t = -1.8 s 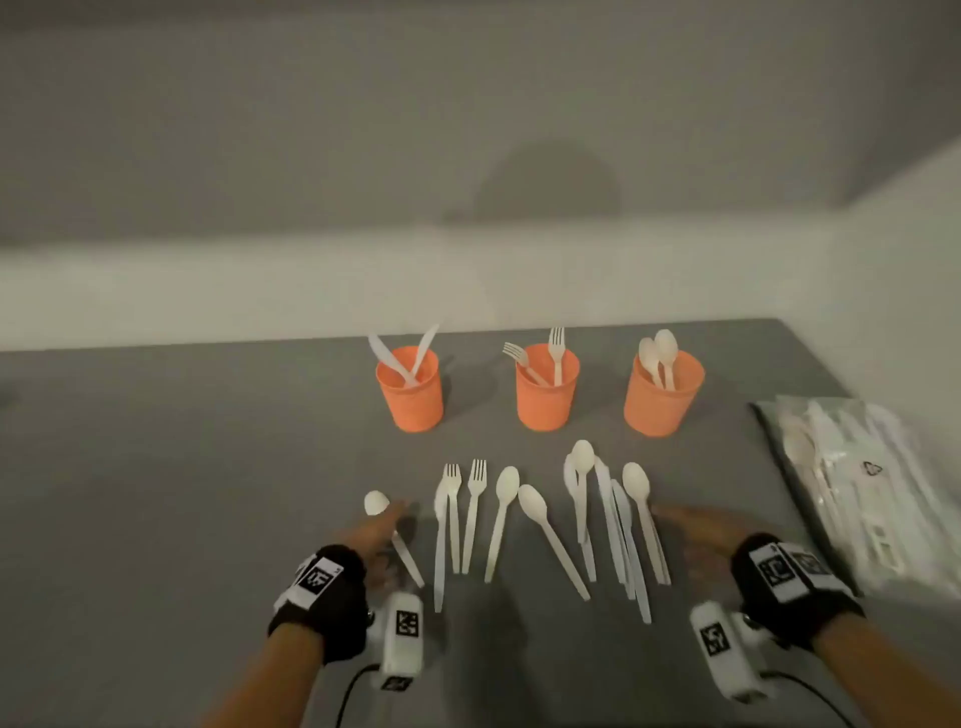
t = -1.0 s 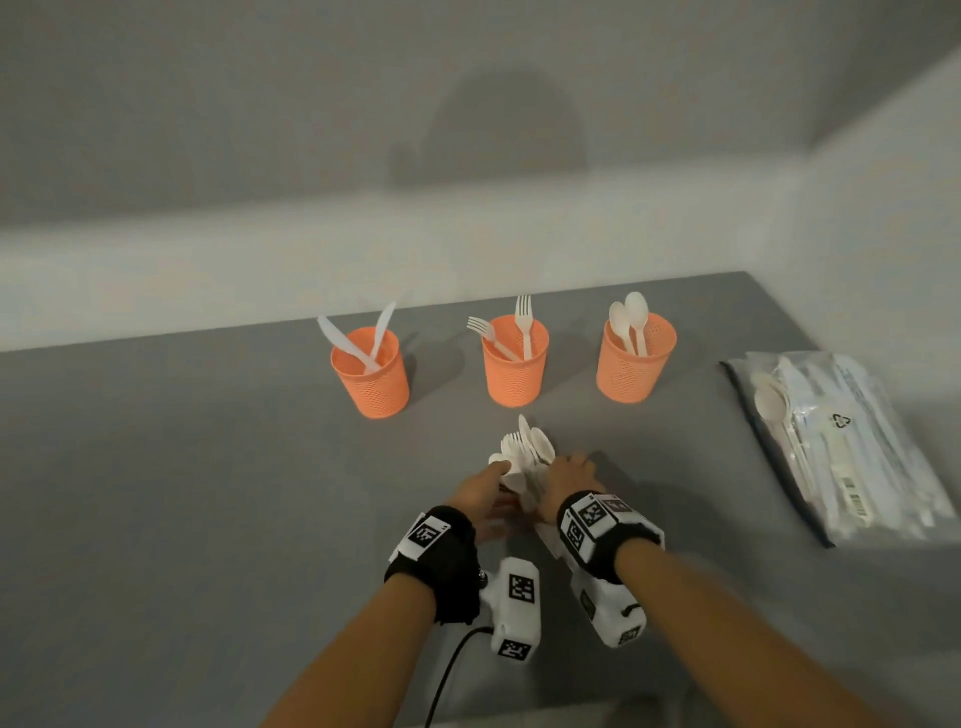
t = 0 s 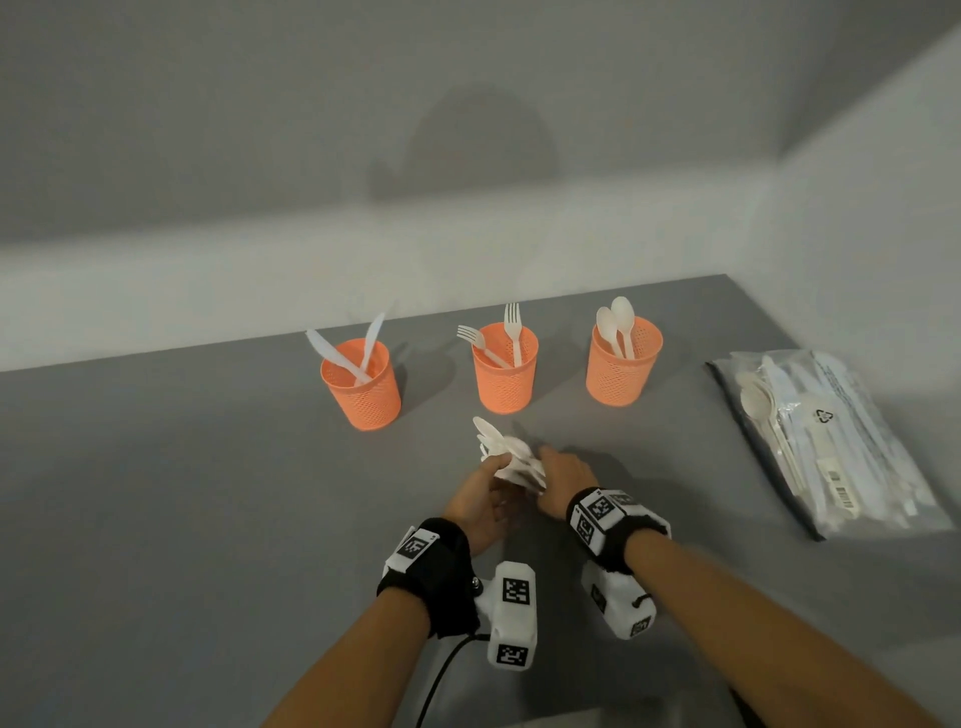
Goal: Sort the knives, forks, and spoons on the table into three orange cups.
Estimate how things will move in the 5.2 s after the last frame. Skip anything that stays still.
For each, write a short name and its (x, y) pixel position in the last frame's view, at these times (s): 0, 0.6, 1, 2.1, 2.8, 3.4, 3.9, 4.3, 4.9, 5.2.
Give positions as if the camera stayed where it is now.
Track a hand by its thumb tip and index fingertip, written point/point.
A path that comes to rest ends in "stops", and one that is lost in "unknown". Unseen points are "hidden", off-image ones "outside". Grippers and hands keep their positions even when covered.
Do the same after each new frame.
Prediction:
bunch of white plastic cutlery: (514, 461) (500, 369) (484, 378) (516, 408) (537, 390) (522, 389) (519, 365) stops
bunch of white plastic knives: hidden hidden hidden (467, 395) (441, 374) (453, 330) (468, 319) (429, 287) (481, 312) (467, 313)
left hand: (511, 456)/(528, 478) (457, 444)/(510, 466) (474, 428)/(508, 426) (465, 373)/(474, 381) (482, 339)/(481, 355) (486, 324)/(483, 337) (504, 318)/(496, 331) (429, 245)/(443, 256) (509, 304)/(500, 321) (487, 294)/(490, 298)
right hand: (537, 491)/(542, 465) (450, 382)/(483, 339) (456, 400)/(481, 350) (486, 423)/(478, 415) (513, 425)/(511, 406) (500, 419)/(508, 405) (502, 385)/(513, 355) (504, 381)/(511, 374) (499, 390)/(501, 379) (497, 381)/(506, 374)

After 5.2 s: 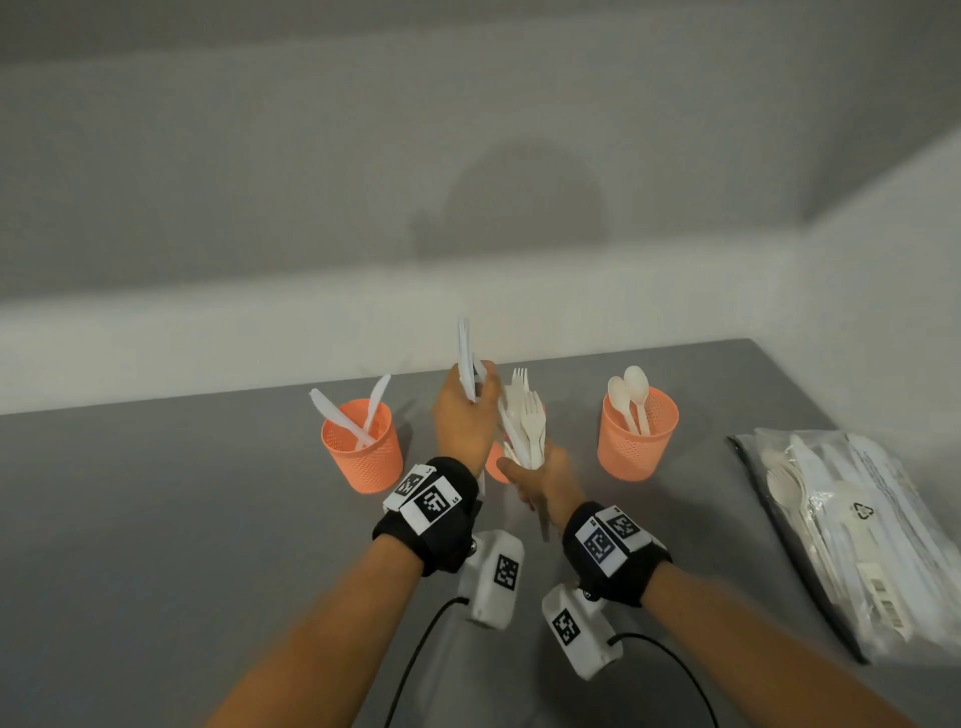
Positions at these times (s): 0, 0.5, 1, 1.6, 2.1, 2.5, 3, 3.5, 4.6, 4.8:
bunch of white plastic cutlery: (527, 441) (515, 433) (529, 417) (520, 415) (510, 413) (566, 419) (595, 424) (609, 428) (666, 391) (668, 347)
bunch of white plastic knives: (470, 381) (428, 366) (329, 362) (359, 412) stops
bunch of white plastic forks: hidden hidden hidden hidden hidden hidden (556, 412) (517, 412) (459, 348) (467, 361)
left hand: (488, 366)/(492, 370) (425, 326)/(442, 347) (342, 322)/(353, 365) (394, 357)/(391, 345) (536, 419)/(526, 405) (589, 411)/(572, 412) (569, 415)/(574, 441) (497, 397)/(507, 383) (469, 324)/(478, 325) (475, 335)/(485, 335)
right hand: (499, 453)/(509, 444) (492, 451)/(501, 460) (499, 419)/(508, 430) (488, 431)/(500, 434) (499, 461)/(501, 439) (535, 447)/(529, 464) (571, 426)/(562, 457) (582, 428)/(567, 436) (637, 388)/(644, 415) (639, 346)/(642, 370)

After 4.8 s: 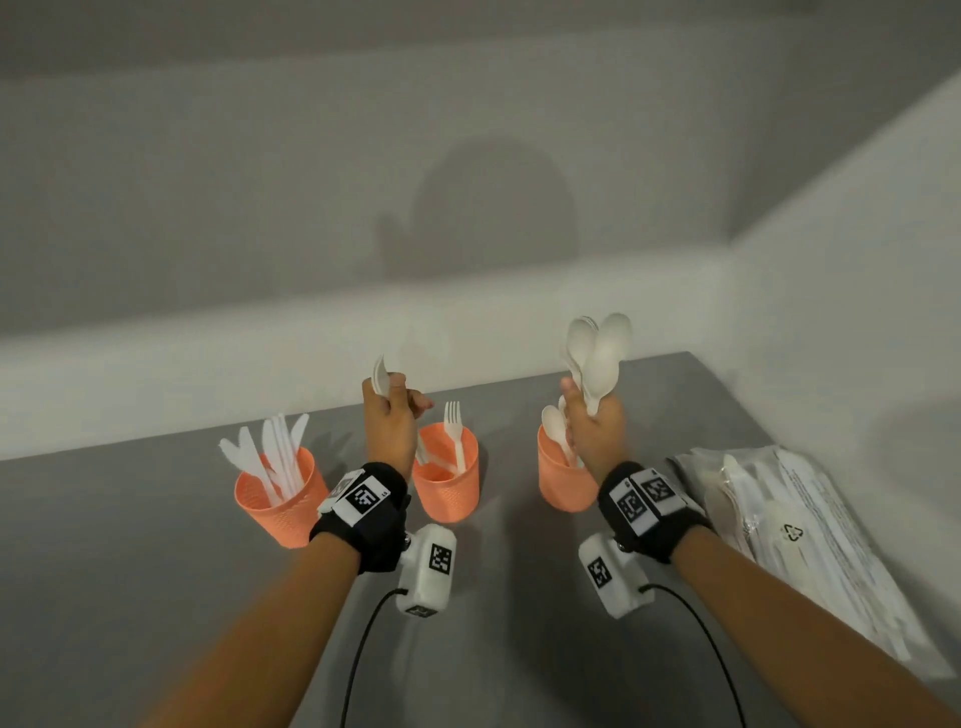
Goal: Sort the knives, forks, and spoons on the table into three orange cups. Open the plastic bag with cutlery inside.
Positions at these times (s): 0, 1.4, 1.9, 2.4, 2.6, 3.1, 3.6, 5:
bunch of white plastic cutlery: (595, 378) (573, 437) stops
bunch of white plastic forks: (389, 402) (437, 442) stops
left hand: (393, 375)/(403, 376) (449, 397)/(452, 387) unknown
right hand: (565, 378)/(568, 404) (590, 385)/(580, 383) unknown

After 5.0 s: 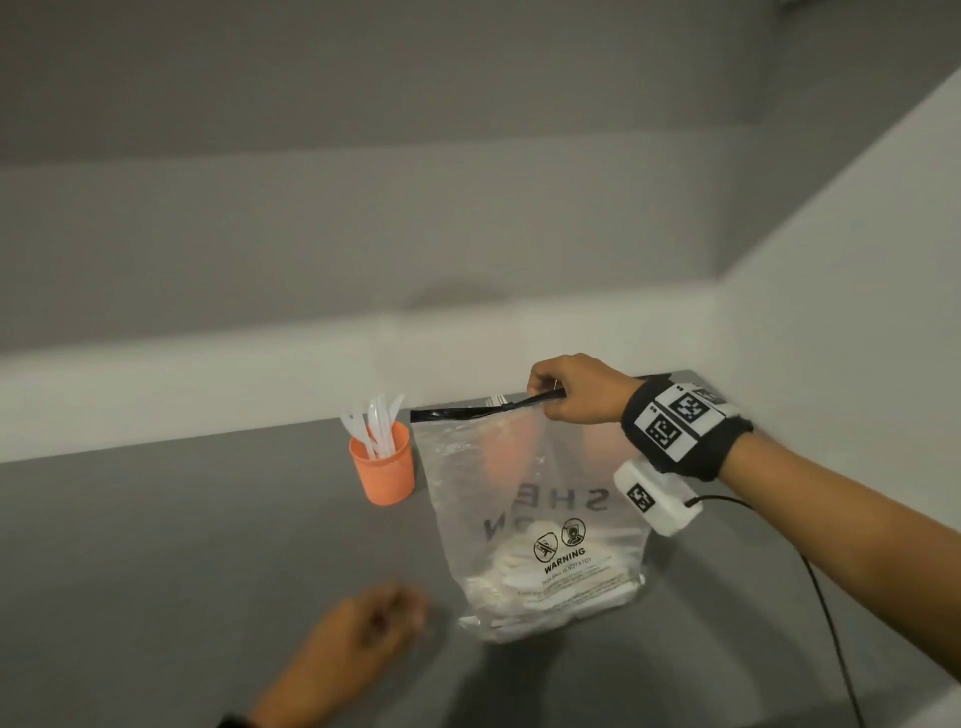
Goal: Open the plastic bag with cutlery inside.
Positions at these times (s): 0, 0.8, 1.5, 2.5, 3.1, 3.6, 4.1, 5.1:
clear plastic zip bag: hidden (544, 517) (555, 524) (547, 556) (550, 573) (552, 564) (544, 560) (535, 579)

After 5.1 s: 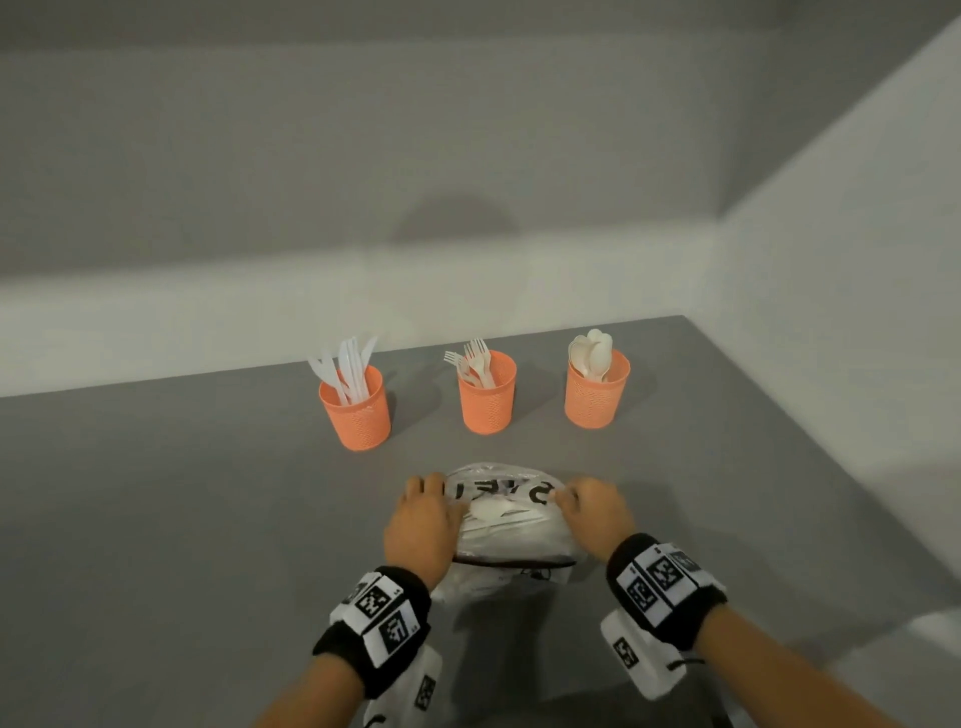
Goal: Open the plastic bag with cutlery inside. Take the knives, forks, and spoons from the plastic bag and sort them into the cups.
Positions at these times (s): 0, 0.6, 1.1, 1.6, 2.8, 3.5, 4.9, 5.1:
clear plastic zip bag: (506, 528) (491, 507) (491, 516) (482, 504) (486, 493) (475, 500) (711, 485) (714, 485)
left hand: (461, 496)/(445, 490) (420, 455)/(419, 454) (427, 498)/(419, 490) (398, 517)/(415, 486) (420, 431)/(425, 458) (433, 505)/(426, 477) (644, 433)/(674, 417) (645, 429)/(674, 413)
right hand: (554, 489)/(575, 517) (557, 459)/(560, 457) (544, 500)/(558, 497) (567, 522)/(545, 482) (539, 445)/(530, 471) (543, 494)/(521, 474) (688, 493)/(705, 471) (679, 478)/(692, 448)

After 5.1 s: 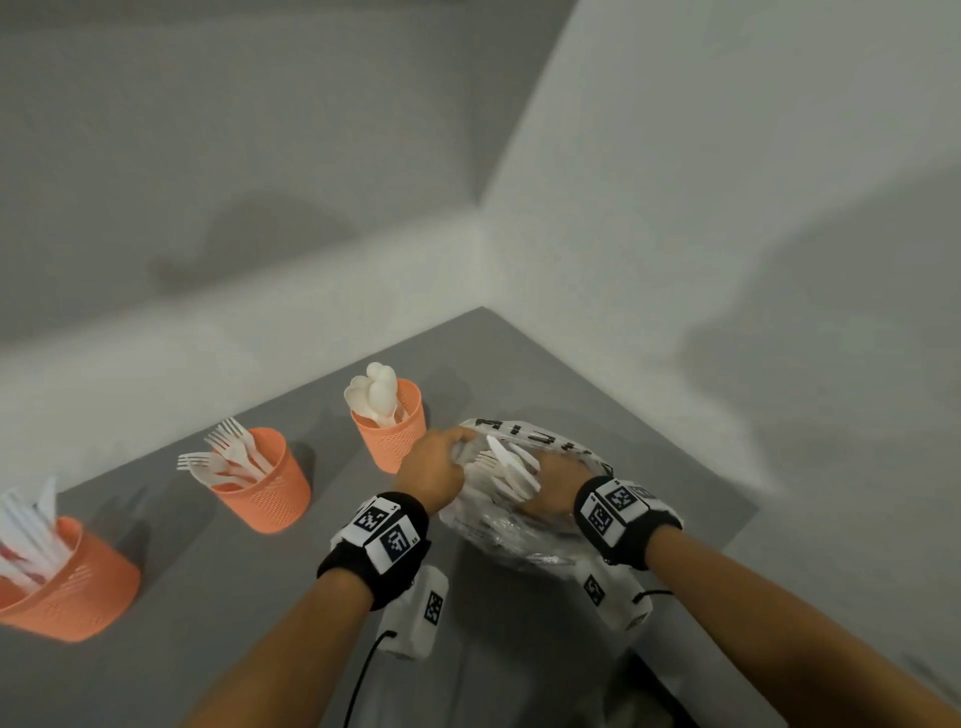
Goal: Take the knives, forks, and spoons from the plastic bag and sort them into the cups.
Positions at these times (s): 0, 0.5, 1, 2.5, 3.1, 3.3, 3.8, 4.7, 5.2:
bunch of white plastic cutlery: (510, 470) (515, 467) (511, 467) (497, 368) (304, 451) (208, 490) (109, 579) (150, 534) (134, 542)
white plastic knife: hidden hidden hidden hidden hidden hidden hidden outside (52, 569)
left hand: (445, 466)/(474, 432) (446, 469)/(470, 436) (447, 472)/(464, 438) (426, 431)/(448, 441) (268, 485)/(334, 519) (225, 497)/(232, 495) (124, 529)/(146, 542) (23, 514)/(28, 528) (93, 521)/(103, 536)
right hand: (494, 505)/(505, 459) (518, 503)/(524, 473) (512, 504)/(528, 471) (468, 357)/(479, 358) (273, 472)/(267, 454) (179, 538)/(191, 494) (72, 631)/(66, 651) (128, 572)/(118, 567) (99, 553)/(97, 571)

